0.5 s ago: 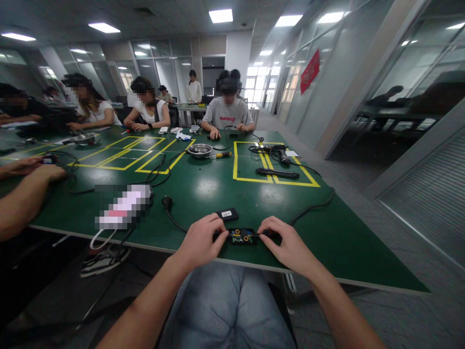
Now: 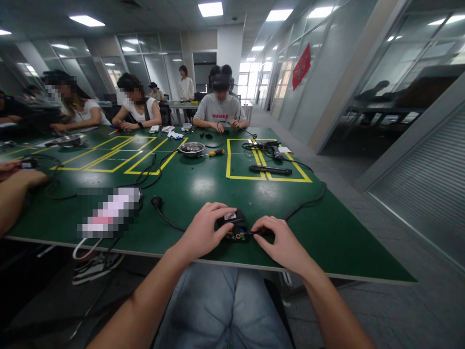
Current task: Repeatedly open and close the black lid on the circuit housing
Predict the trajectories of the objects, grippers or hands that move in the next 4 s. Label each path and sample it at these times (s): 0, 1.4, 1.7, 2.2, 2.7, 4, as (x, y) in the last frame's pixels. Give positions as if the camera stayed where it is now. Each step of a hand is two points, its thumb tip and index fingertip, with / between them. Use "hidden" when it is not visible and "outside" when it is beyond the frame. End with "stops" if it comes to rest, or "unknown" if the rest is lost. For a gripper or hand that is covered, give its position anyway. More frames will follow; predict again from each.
left hand: (229, 224)/(237, 212) (225, 243)/(226, 229) (218, 235)/(215, 241) (228, 223)/(237, 212) (232, 230)/(239, 223) (220, 224)/(224, 225)
right hand: (256, 235)/(252, 235) (245, 243)/(240, 228) (253, 234)/(253, 240) stops

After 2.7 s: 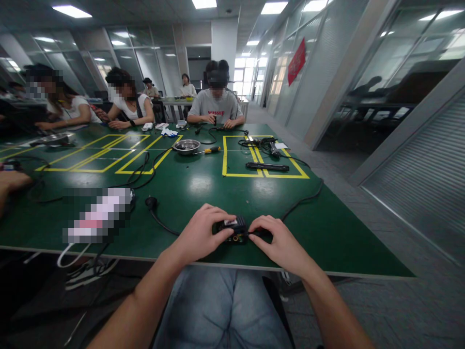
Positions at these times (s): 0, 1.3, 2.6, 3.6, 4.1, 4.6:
black lid with white label: (232, 223) (224, 218) (225, 217) (226, 216) (238, 234) (229, 217)
left hand: (230, 229)/(237, 221) (217, 223)/(221, 224) (220, 225)/(220, 219) (219, 220)/(225, 218) (233, 246)/(245, 236) (224, 221)/(231, 218)
right hand: (251, 235)/(249, 236) (251, 234)/(250, 238) (244, 241)/(241, 233) (253, 234)/(252, 240) (254, 238)/(253, 239) (250, 238)/(249, 236)

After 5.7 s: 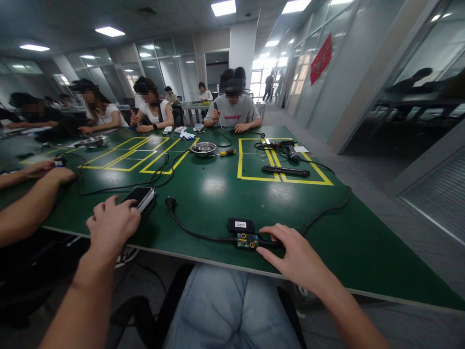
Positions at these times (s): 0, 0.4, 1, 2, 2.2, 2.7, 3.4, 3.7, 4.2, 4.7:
black lid with white label: (240, 225) (240, 225) (240, 225) (239, 218) (252, 240) (242, 218) stops
right hand: (260, 247)/(258, 237) (261, 248)/(259, 236) (263, 246)/(260, 240) (270, 241)/(267, 243) (271, 242)/(268, 243) (270, 242)/(266, 242) (258, 248)/(254, 237) (261, 246)/(256, 234) (267, 240)/(264, 244) (269, 240)/(267, 247)

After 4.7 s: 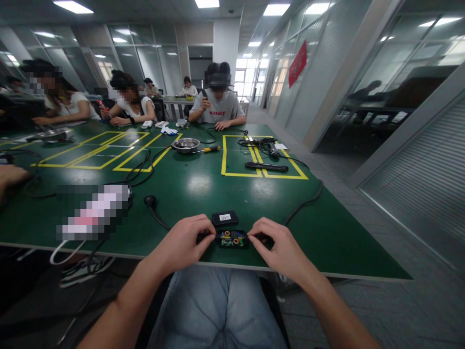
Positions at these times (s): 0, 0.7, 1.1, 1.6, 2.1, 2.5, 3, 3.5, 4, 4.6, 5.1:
black lid with white label: (225, 218) (222, 216) (234, 233) (226, 215) (225, 214) (225, 214) (224, 214) (237, 233) (234, 233) (226, 217) (225, 220)
left hand: (212, 235)/(213, 241) (221, 219)/(227, 212) (227, 239)/(238, 232) (218, 218)/(219, 217) (223, 240)/(224, 231) (214, 234)/(221, 231) (221, 219)/(227, 211) (230, 239)/(240, 234) (226, 238)/(237, 233) (217, 225)/(222, 221) (213, 225)/(217, 227)
right hand: (252, 235)/(250, 242) (252, 238)/(248, 238) (251, 237)/(247, 237) (250, 237)/(247, 236) (242, 241)/(241, 232) (248, 238)/(245, 232) (251, 237)/(245, 236) (252, 238)/(247, 237) (252, 237)/(247, 237) (251, 237)/(247, 237) (244, 241)/(241, 232)

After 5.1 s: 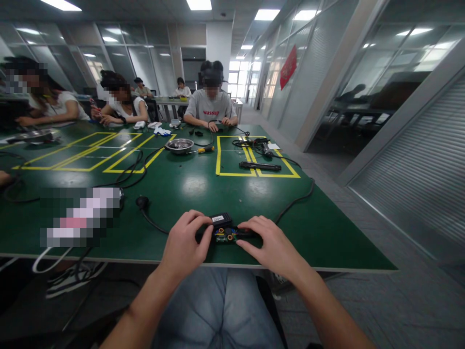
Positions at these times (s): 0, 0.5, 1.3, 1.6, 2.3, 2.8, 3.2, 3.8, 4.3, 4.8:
black lid with white label: (219, 220) (220, 215) (220, 215) (220, 216) (231, 236) (231, 235) (230, 236) (220, 217) stops
black circuit housing with cable: (226, 235) (226, 237) (228, 240) (228, 239) (231, 243) (230, 242) (230, 241) stops
left hand: (208, 225)/(211, 228) (215, 243)/(216, 230) (205, 237)/(207, 245) (211, 225)/(217, 223) (222, 246)/(236, 235) (223, 246)/(237, 235) (223, 247)/(237, 235) (211, 222)/(213, 221) (216, 244)/(218, 235) (203, 235)/(208, 242)
right hand: (239, 241)/(236, 232) (238, 243)/(235, 233) (246, 234)/(245, 241) (247, 236)/(245, 240) (249, 239)/(246, 238) (241, 244)/(236, 231) (239, 245)/(234, 232) (243, 242)/(238, 233) (239, 246)/(234, 234) (247, 236)/(243, 240)

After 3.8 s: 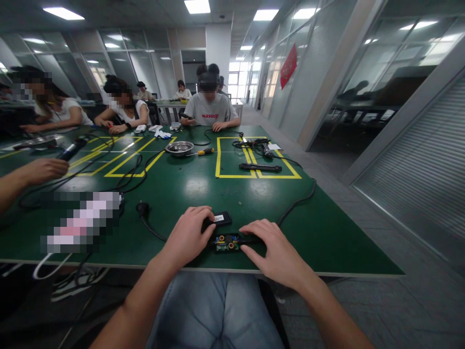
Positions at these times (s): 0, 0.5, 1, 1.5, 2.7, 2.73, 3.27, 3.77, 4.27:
left hand: (211, 225)/(213, 224) (216, 247)/(218, 238) (202, 238)/(208, 245) (222, 230)/(230, 221) (218, 246)/(218, 239) (218, 247)/(219, 239) (210, 240)/(211, 247) (205, 241)/(214, 240) (207, 239)/(217, 241)
right hand: (244, 245)/(238, 236) (239, 249)/(235, 236) (248, 239)/(243, 243) (249, 242)/(245, 243) (238, 247)/(234, 237) (238, 247)/(234, 237) (243, 237)/(241, 242) (243, 235)/(241, 239) (247, 236)/(242, 238)

